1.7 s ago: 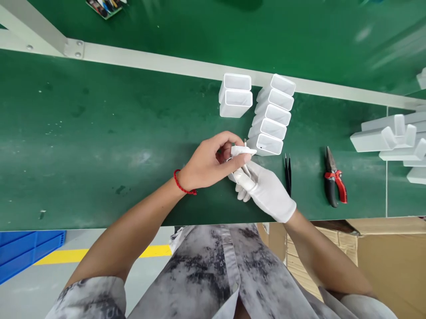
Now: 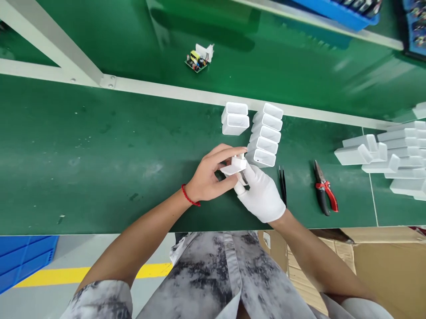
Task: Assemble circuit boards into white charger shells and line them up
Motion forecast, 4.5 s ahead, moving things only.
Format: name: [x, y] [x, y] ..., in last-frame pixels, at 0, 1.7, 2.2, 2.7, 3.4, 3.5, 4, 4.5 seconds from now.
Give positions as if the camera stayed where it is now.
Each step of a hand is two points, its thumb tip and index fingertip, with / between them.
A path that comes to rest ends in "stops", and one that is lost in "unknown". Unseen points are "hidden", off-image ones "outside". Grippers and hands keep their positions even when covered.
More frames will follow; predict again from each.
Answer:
white charger shell with board and plug cap: [238, 171] [306, 71] hidden hidden [335, 95] stops
white charger shell: [261, 158] [246, 168] [246, 174] [240, 167] stops
circuit board with white plug cap: [198, 59] [198, 59] [192, 51] hidden [245, 161] [245, 161] [247, 165] [249, 167]
left hand: [244, 175]/[252, 154] [243, 179]/[246, 158] [245, 182]/[252, 157] [241, 179]/[240, 157] stops
right hand: [233, 176]/[233, 160] [307, 67]/[340, 45] unknown

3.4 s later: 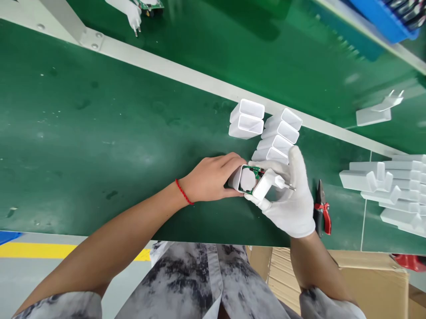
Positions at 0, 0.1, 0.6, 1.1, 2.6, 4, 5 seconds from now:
white charger shell: [238, 179] [237, 178] [240, 179] [239, 179] [246, 184] [249, 189] [334, 155]
circuit board with white plug cap: [253, 180] [252, 179] [252, 180] [252, 182] [253, 180] [242, 184] [334, 149]
circuit board with white plug cap: [143, 8] [143, 8] [143, 8] [143, 8] [143, 8] [143, 8] [316, 72]
left hand: [240, 191]/[244, 167] [240, 190]/[243, 167] [243, 189]/[244, 167] [244, 188]/[245, 167] [255, 196]/[263, 162] [236, 185]/[250, 181] [244, 184]/[254, 175]

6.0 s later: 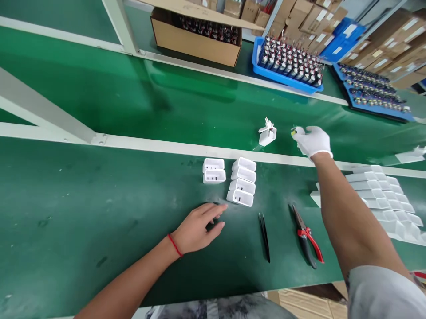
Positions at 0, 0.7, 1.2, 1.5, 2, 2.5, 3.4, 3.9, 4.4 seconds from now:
white charger shell: [240, 198] [223, 230] [223, 228] [227, 248] [225, 228] [219, 220] [218, 223] [218, 224] [223, 223]
circuit board with white plug cap: [297, 134] [260, 228] [248, 233] [251, 238] [248, 240] [233, 223] [223, 227] [227, 224] [230, 221]
left hand: [220, 220]/[229, 208] [215, 231]/[223, 221] [228, 247]/[219, 211] [231, 278]/[210, 243] [222, 241]/[230, 217] [214, 228]/[223, 210] [215, 227]/[224, 212] [216, 227]/[224, 215] [215, 228]/[224, 211]
right hand: [292, 127]/[293, 134] [264, 245]/[259, 217] [255, 244]/[245, 222] [261, 246]/[248, 225] [258, 248]/[242, 235] [239, 223]/[236, 216] [230, 224]/[229, 227] unknown

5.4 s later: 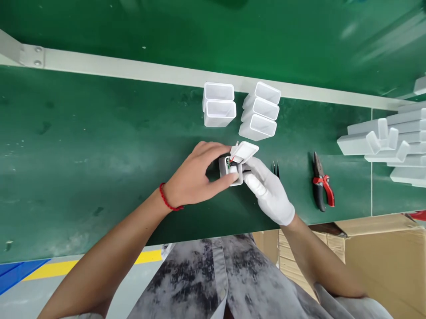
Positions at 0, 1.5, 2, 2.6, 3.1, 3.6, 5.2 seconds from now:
white charger shell: [230, 170] [234, 170] [234, 165] [251, 177] [300, 16] [298, 35] [364, 61]
circuit board with white plug cap: [237, 161] [222, 172] [221, 167] [235, 169] outside outside [378, 38]
white charger shell: [220, 113] [220, 113] [220, 113] [220, 113] [221, 116] [220, 124] [227, 159]
left hand: [233, 174]/[236, 148] [229, 176]/[218, 166] [228, 174]/[218, 164] [234, 186]/[232, 148] [207, 143]/[211, 118] [212, 141]/[216, 133] [228, 177]/[227, 149]
right hand: [239, 176]/[231, 156] [230, 163]/[225, 153] [243, 169]/[240, 141] [235, 181]/[232, 146] [268, 32]/[291, 6] [298, 19]/outside [253, 132]/[244, 92]

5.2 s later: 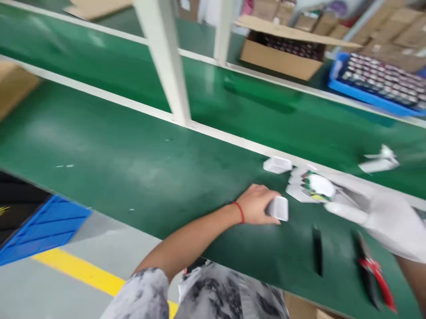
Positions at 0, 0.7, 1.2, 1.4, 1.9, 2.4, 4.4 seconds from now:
white charger shell: [278, 208] [274, 211] [275, 213] [276, 214] [282, 215] [294, 216] [288, 212]
circuit board with white plug cap: [319, 187] [299, 212] [293, 207] [292, 206] [288, 209] [306, 206] [286, 206]
left hand: [279, 223]/[281, 200] [278, 225]/[282, 202] [280, 225]/[282, 203] [282, 224]/[284, 202] [283, 222]/[284, 201] [297, 213]/[296, 204] [279, 216]/[283, 204]
right hand: [319, 197]/[311, 175] [304, 222]/[298, 213] [302, 217]/[295, 211] [302, 217]/[295, 211] [293, 218]/[288, 189] [291, 225]/[297, 213] [298, 209]/[286, 196]

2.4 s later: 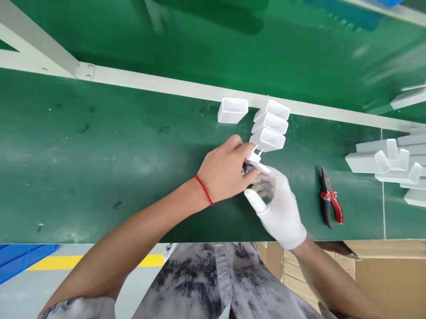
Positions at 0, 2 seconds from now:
circuit board with white plug cap: [255, 160] [233, 168]
left hand: [252, 169]/[251, 157] [231, 178]/[233, 163]
right hand: [244, 186]/[253, 168] [253, 164]/[244, 150]

